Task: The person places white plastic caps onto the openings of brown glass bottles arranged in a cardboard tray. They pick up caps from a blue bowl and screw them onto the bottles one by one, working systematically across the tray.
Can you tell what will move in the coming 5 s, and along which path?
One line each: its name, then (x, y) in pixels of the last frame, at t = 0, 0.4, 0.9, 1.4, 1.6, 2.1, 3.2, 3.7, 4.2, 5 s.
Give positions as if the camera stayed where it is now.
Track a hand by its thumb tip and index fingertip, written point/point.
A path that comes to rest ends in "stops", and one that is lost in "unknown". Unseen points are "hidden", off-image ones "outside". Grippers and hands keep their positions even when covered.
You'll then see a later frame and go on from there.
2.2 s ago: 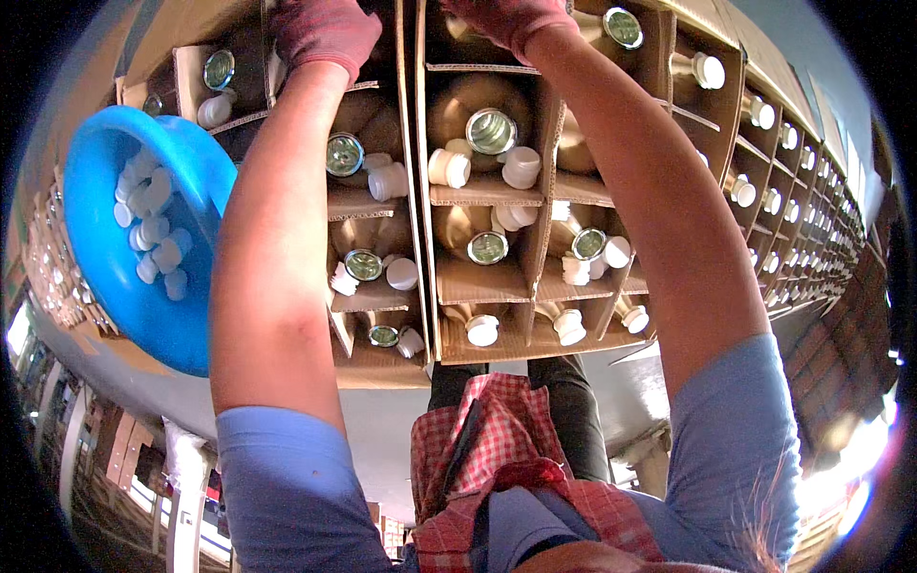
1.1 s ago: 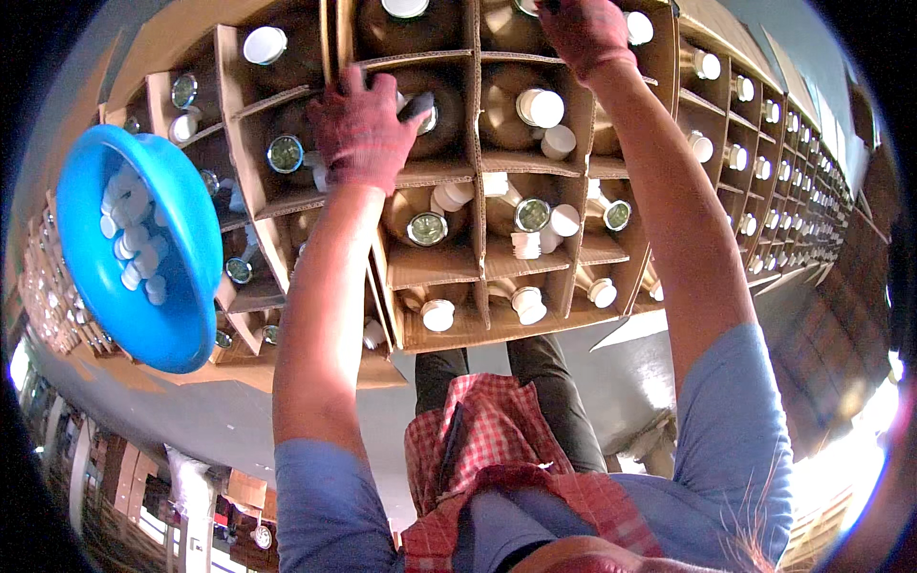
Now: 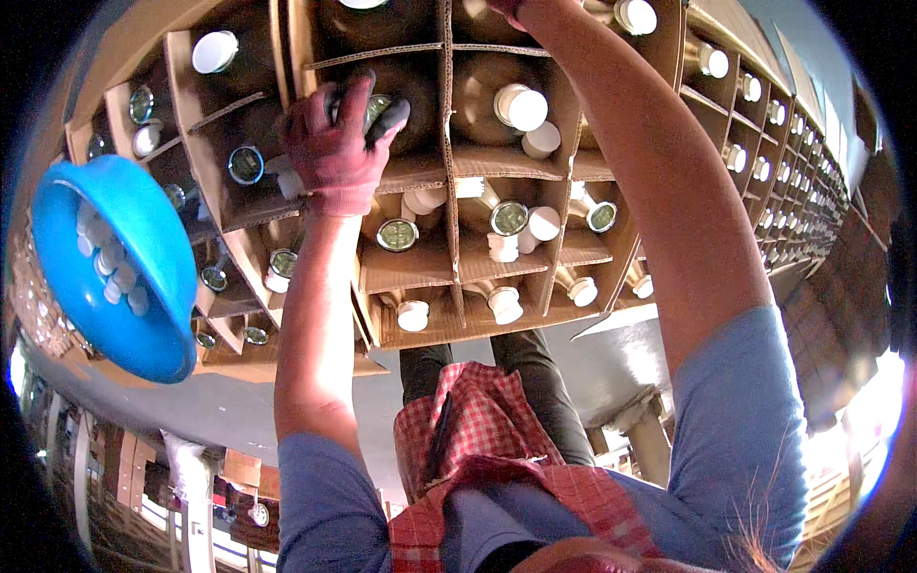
white plastic cap: hidden hidden (393, 128) (373, 121) stops
white plastic cap: (424, 199) (424, 199) (424, 199) (399, 193) (370, 230) hidden (404, 207) stops
white plastic cap: hidden hidden hidden (552, 177) (589, 193) hidden (589, 193) stops
white plastic cap: hidden hidden hidden hidden hidden hidden hidden (544, 273) (524, 235) (505, 201)
white plastic cap: (543, 222) (543, 222) (543, 222) (543, 222) (543, 222) (543, 222) (526, 236) hidden hidden hidden
white plastic cap: (470, 186) (470, 186) (470, 186) (470, 186) (470, 186) (470, 186) (470, 186) (470, 186) (333, 229) (135, 326)
left hand: (400, 122)/(372, 80) (406, 116)/(405, 95) (414, 136)/(394, 102) (418, 212)/(385, 189) (393, 248)/(361, 225) (410, 223)/(386, 185) (506, 242)/(494, 230) (153, 403)/(143, 363) (474, 196)/(479, 174) (162, 319)/(109, 324)
right hand: outside outside (599, 193)/(607, 184) (563, 207)/(572, 182) (584, 220)/(614, 182) (570, 218)/(592, 194) (531, 246)/(531, 195) (198, 407)/(157, 347) (511, 238)/(508, 216) (503, 234)/(504, 197)

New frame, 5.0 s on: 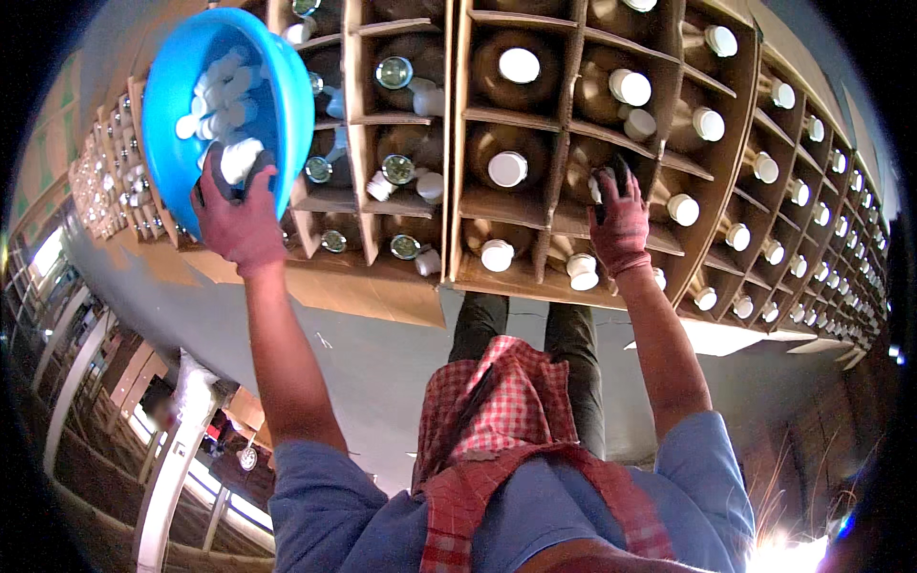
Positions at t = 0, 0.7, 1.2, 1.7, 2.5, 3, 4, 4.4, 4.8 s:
blue plastic bowl: (228, 117) (228, 117) (228, 117) (228, 117) (228, 117) (228, 117) (208, 138) (245, 119) (201, 121)
white plastic cap: (639, 125) (637, 147) (635, 165) hidden hidden hidden hidden (404, 272) (345, 252)
left hand: (268, 163)/(215, 145) (403, 274)/(392, 257) (408, 327)/(401, 307) (387, 349)/(384, 337) (373, 424)/(373, 417) (283, 386)/(284, 380) (240, 259)/(231, 219) (292, 240)/(291, 200) (189, 226)/(187, 211)
right hand: (593, 206)/(601, 170) (624, 128)/(634, 120) (618, 169)/(659, 140) (582, 123)/(622, 66) (485, 381)/(504, 359) (424, 392)/(452, 375) (402, 316)/(437, 305) (403, 266)/(430, 264) (348, 251)/(376, 244)

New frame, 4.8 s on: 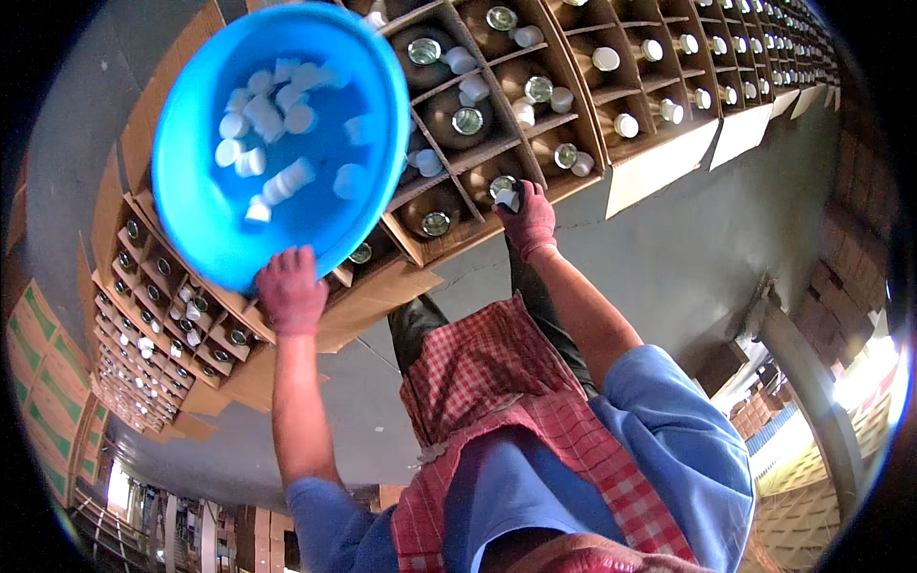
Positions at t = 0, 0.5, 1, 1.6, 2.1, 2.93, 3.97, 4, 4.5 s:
blue plastic bowl: (279, 146) (191, 290) stops
white plastic cap: hidden (346, 131) (344, 136) (346, 100) stops
left hand: (311, 275)/(305, 252) (273, 313)/(243, 307) (350, 145)/(332, 130) (349, 109)/(331, 91) (363, 103)/(348, 80) (401, 203)/(382, 187) (453, 249)/(435, 231) (452, 246)/(433, 228) (439, 225)/(426, 212)
right hand: (497, 207)/(519, 185) (488, 202)/(494, 174) (473, 198)/(476, 166) (393, 133)/(430, 141) (386, 154)/(410, 148) (426, 191)/(423, 174) (376, 56)/(378, 33) (364, 60)/(364, 36) (286, 48)/(295, 34)

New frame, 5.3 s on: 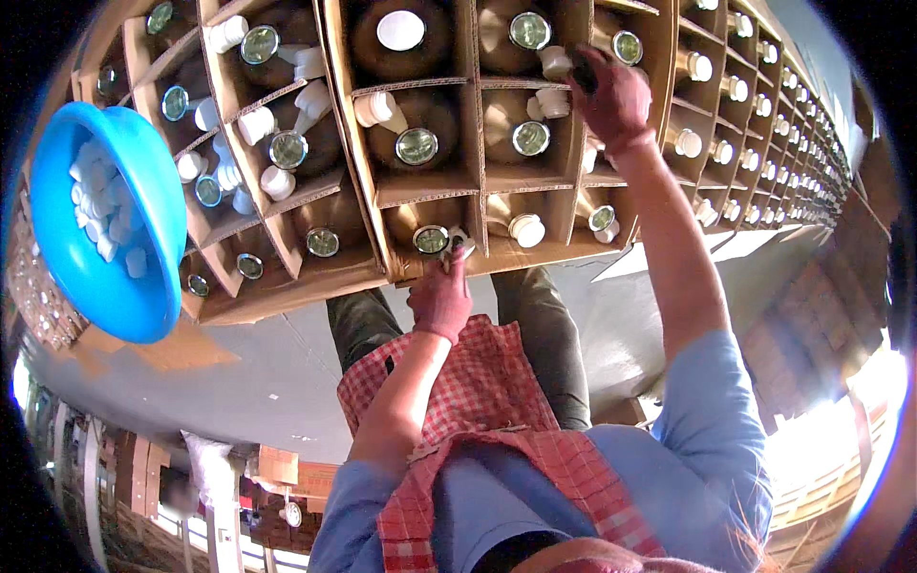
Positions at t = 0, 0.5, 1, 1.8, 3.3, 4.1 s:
white plastic cap: (556, 62) (550, 46) (546, 40) (537, 30) stops
white plastic cap: (458, 244) hidden hidden hidden (435, 242) (435, 242)
white plastic cap: (550, 103) (550, 103) (552, 103) (555, 102) (512, 136) (539, 139)
left hand: (461, 278)/(458, 247) (469, 256)/(460, 245) (468, 261)/(463, 263) (450, 237)/(435, 206) (375, 126)/(379, 115) (421, 122)/(407, 111)
right hand: (567, 75)/(572, 49) (549, 60)/(553, 22) (483, 17)/(511, 2) (556, 122)/(568, 120) (513, 115)/(529, 112) (622, 84)/(629, 58)

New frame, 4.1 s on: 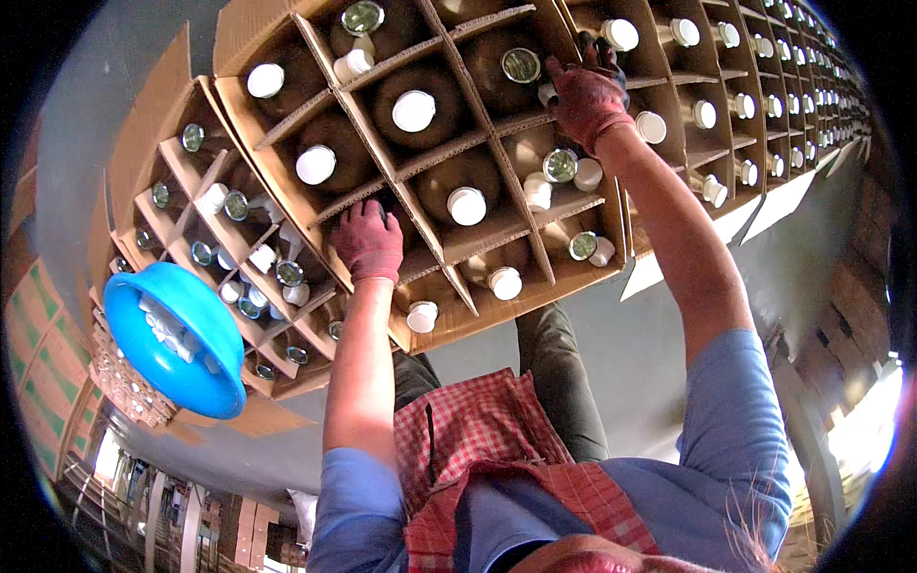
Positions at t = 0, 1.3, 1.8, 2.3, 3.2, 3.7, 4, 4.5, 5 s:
white plastic cap: (549, 95) hidden (570, 123) hidden hidden (519, 61) stops
white plastic cap: (586, 173) (586, 173) (586, 173) (586, 173) (586, 173) (586, 173) (575, 170) (558, 165) (565, 159)
white plastic cap: (537, 191) (537, 191) (537, 191) (537, 191) (537, 191) (537, 191) (541, 194) (548, 200) (451, 269)
left hand: (387, 214)/(374, 208) (386, 216)/(372, 208) (388, 215)/(373, 209) (394, 221)/(377, 211) (382, 22)/outside (375, 18)/outside (540, 207)/(526, 190) (543, 207)/(531, 185) (552, 213)/(538, 201)
right hand: (553, 96)/(549, 63) (555, 135)/(577, 117) (554, 131)/(581, 112) (487, 54)/(500, 44) (476, 55)/(488, 44) (538, 79)/(547, 66) (577, 180)/(577, 162) (554, 185)/(571, 149) (536, 156)/(550, 117)

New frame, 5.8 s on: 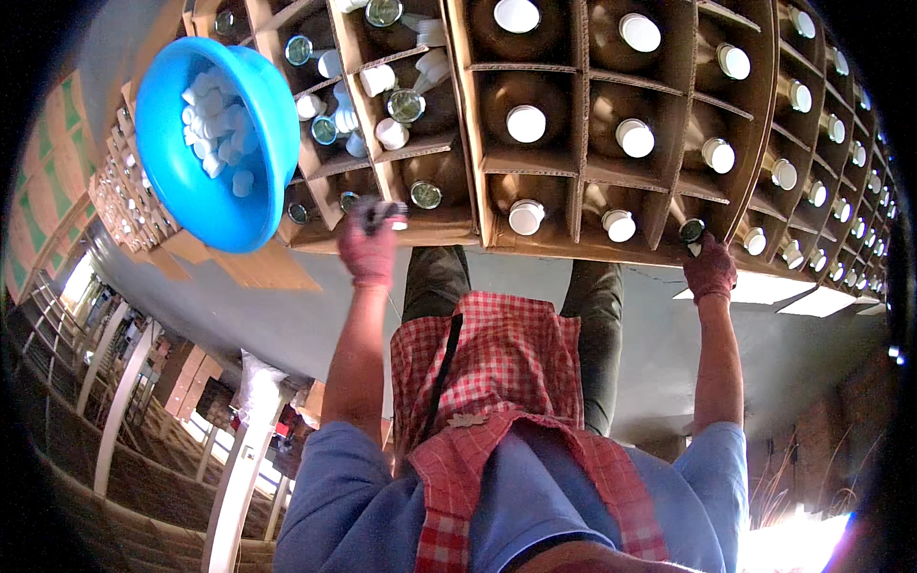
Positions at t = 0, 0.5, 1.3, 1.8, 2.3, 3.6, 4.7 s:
blue plastic bowl: (216, 143) (216, 143) (221, 126) (195, 147) (160, 212) stops
white plastic cap: (393, 221) (380, 214) (360, 203) stops
white plastic cap: hidden hidden hidden hidden (434, 116) hidden (467, 196)
left hand: (395, 215)/(373, 200) (363, 207)/(336, 200) (334, 174)/(339, 158) (234, 204)/(245, 185) (223, 181)/(226, 170) (318, 205)/(305, 176) (344, 194)/(320, 181)
right hand: (681, 255)/(704, 243) (688, 224)/(709, 219) (713, 233)/(725, 220) (495, 237)/(510, 214) (437, 131)/(450, 111) (453, 193)/(465, 170) (471, 169)/(487, 153)

